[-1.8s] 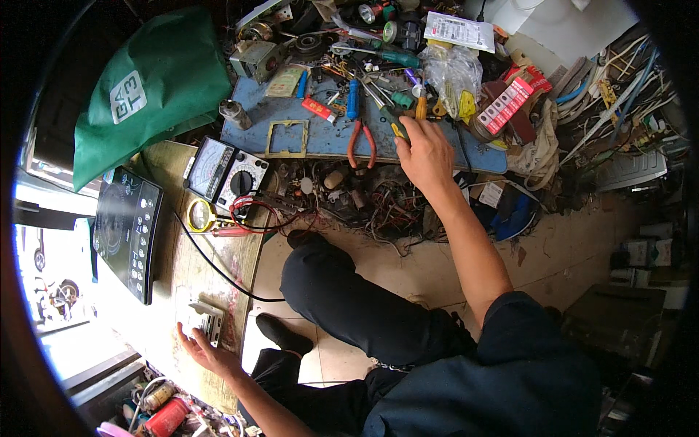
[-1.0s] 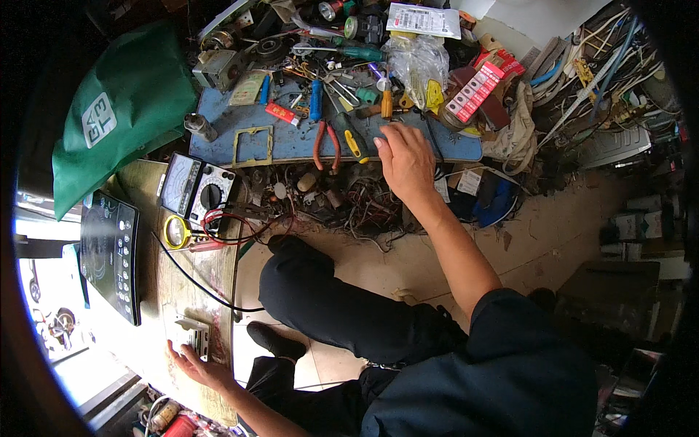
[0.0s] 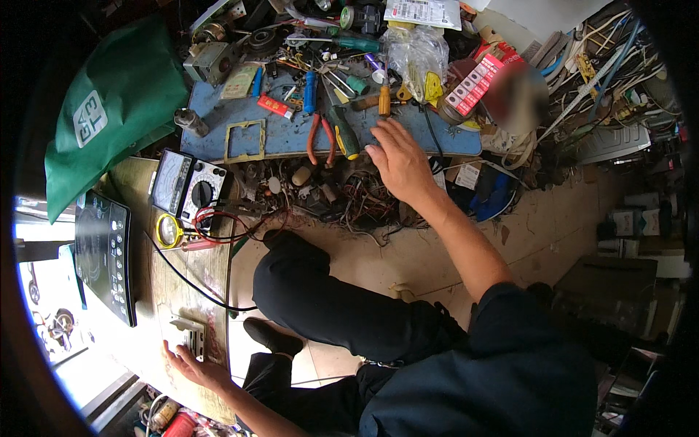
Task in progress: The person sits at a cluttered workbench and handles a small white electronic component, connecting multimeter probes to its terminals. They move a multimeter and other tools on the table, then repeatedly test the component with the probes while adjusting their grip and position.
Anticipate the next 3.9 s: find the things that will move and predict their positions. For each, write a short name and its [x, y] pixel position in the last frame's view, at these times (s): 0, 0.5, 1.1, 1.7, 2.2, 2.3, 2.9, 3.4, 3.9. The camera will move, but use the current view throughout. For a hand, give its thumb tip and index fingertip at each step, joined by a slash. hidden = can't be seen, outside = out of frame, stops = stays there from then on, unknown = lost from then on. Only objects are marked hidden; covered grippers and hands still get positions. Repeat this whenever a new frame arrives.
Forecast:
left hand: [174, 349]/[165, 339] [174, 350]/[166, 339] [182, 337]/[168, 330] [217, 370]/[197, 360] [309, 421]/[307, 414] [307, 423]/[303, 414] outside [174, 367]/[172, 344] [447, 221]/[418, 230]
right hand: [371, 148]/[375, 129] [422, 101]/[404, 86] [418, 103]/[410, 92] [305, 322]/[298, 318] [262, 321]/[250, 307] [258, 326]/[247, 308] [462, 314]/[458, 309] [471, 428]/[466, 435] [579, 353]/[569, 354]

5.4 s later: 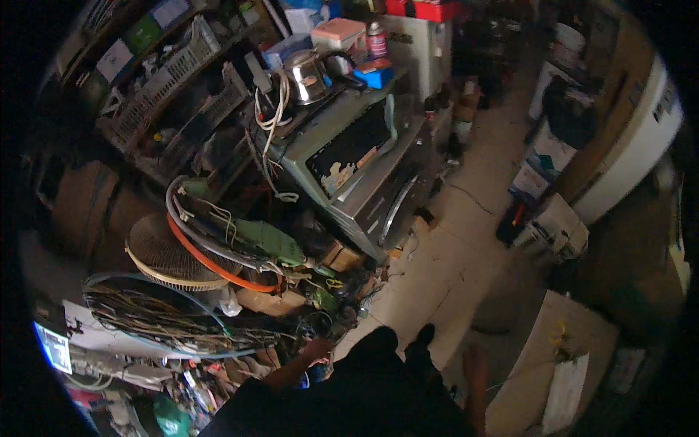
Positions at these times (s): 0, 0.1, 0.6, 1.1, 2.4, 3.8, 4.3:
left hand: [331, 350]/[333, 347] [331, 358]/[332, 356] [355, 325]/[359, 326] [377, 356]/[373, 357] [391, 393]/[394, 391] outside outside
right hand: [465, 348]/[464, 346] [466, 308]/[467, 305] [335, 131]/[336, 124] [321, 136]/[327, 134] [330, 309]/[332, 306] outside outside

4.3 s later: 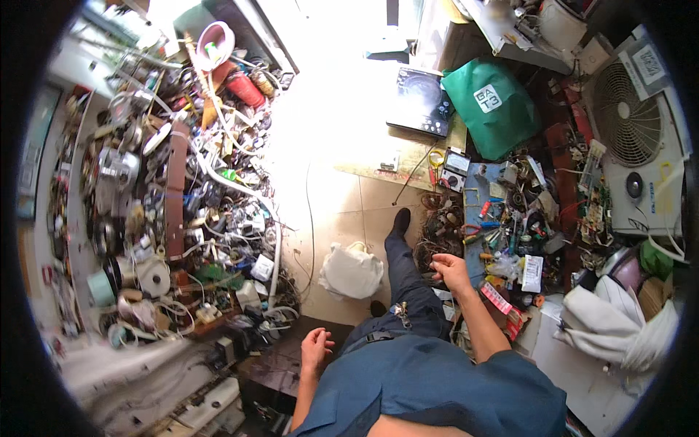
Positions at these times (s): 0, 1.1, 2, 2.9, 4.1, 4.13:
white square switch module: [388, 166] [393, 153] [365, 142] stops
small silver button cell: hidden [418, 169] [431, 203] [405, 162] stops
left hand: [323, 333]/[325, 330] [380, 177]/[383, 151] [358, 153]/[356, 136] [395, 178]/[397, 173] [403, 178]/[405, 174] [403, 178]/[405, 174]
right hand: [434, 264]/[432, 257] [417, 169]/[419, 165] [428, 207]/[427, 205] [459, 205]/[464, 204] [458, 190]/[460, 183] [458, 190]/[460, 183]

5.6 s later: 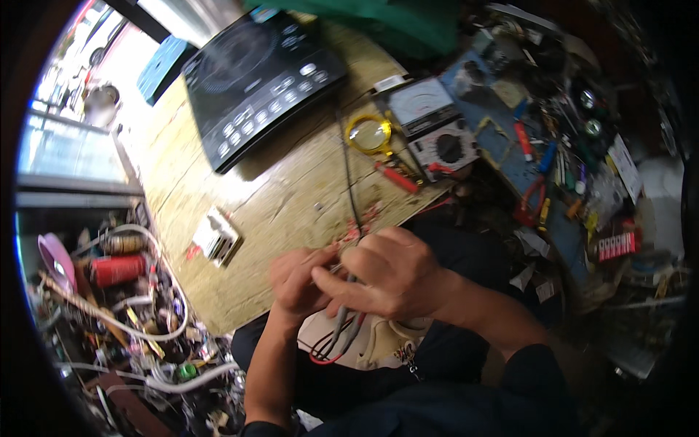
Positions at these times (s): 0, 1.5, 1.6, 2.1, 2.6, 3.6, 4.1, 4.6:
grey probe with red lead: [352, 328] [358, 292] [361, 294] [336, 274] [295, 258] [296, 249] [293, 250] [288, 252]
grey probe with black lead: [342, 314] [332, 262] [333, 262] [344, 262] [363, 234] [360, 230] [357, 232] [347, 235]
left hand: [343, 267]/[330, 248] [352, 284]/[337, 238] [353, 287]/[340, 240] [349, 282]/[319, 227] [310, 245]/[297, 227] [306, 234]/[305, 225] [305, 234]/[305, 225] [300, 235]/[300, 226]
right hand: [343, 288]/[321, 271] [328, 265]/[338, 247] [327, 271]/[339, 245] [336, 250]/[334, 235] [344, 229]/[341, 210] [339, 224]/[341, 214] [337, 226]/[338, 217] [333, 229]/[335, 221]

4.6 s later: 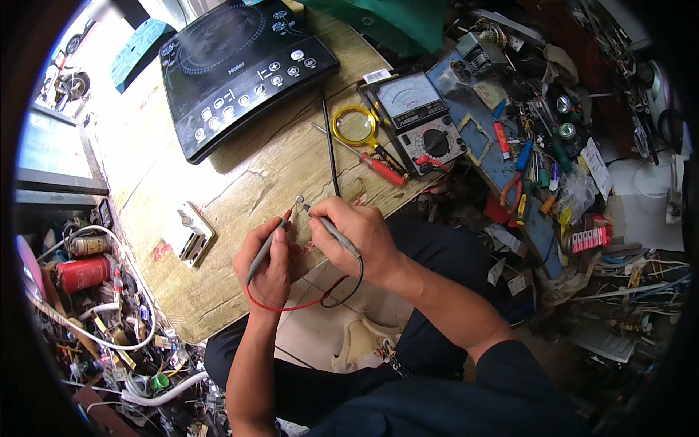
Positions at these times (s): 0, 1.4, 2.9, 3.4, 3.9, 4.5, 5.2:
grey probe with red lead: [266, 249] [263, 251] [321, 298] [399, 235] [387, 286] [376, 324] [373, 300]
grey probe with black lead: [332, 229] [330, 234] [360, 303] [420, 254] [408, 271] [393, 283] [375, 296]
left hand: [279, 231]/[279, 221] [275, 234]/[275, 226] [339, 276]/[334, 261] [315, 279]/[344, 269] [356, 314]/[343, 309] [354, 319]/[354, 315] [357, 310]/[348, 271]
right hand: [317, 223]/[319, 214] [313, 224]/[318, 218] [351, 271]/[320, 255] [408, 258]/[415, 250] [396, 280]/[398, 255] [360, 333]/[350, 279] [378, 287]/[368, 282]

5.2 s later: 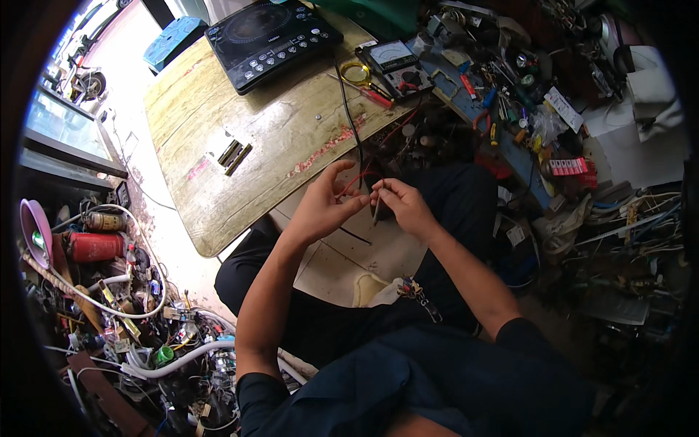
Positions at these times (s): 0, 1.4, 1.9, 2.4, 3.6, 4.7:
grey probe with red lead: [377, 208] [405, 238] [408, 206] [435, 163] [426, 98] hidden
grey probe with black lead: [378, 203] [397, 224] [401, 191] [435, 166] [429, 104] hidden
left hand: [363, 193]/[354, 166] [357, 200]/[354, 164] [360, 189]/[351, 172] [366, 187]/[356, 195] [361, 209]/[356, 190] [225, 158]/[212, 150]
right hand: [380, 191]/[372, 194] [384, 197]/[365, 200] [389, 217]/[380, 176] [417, 168]/[418, 165] [432, 106]/[435, 102] [330, 131]/[332, 126]

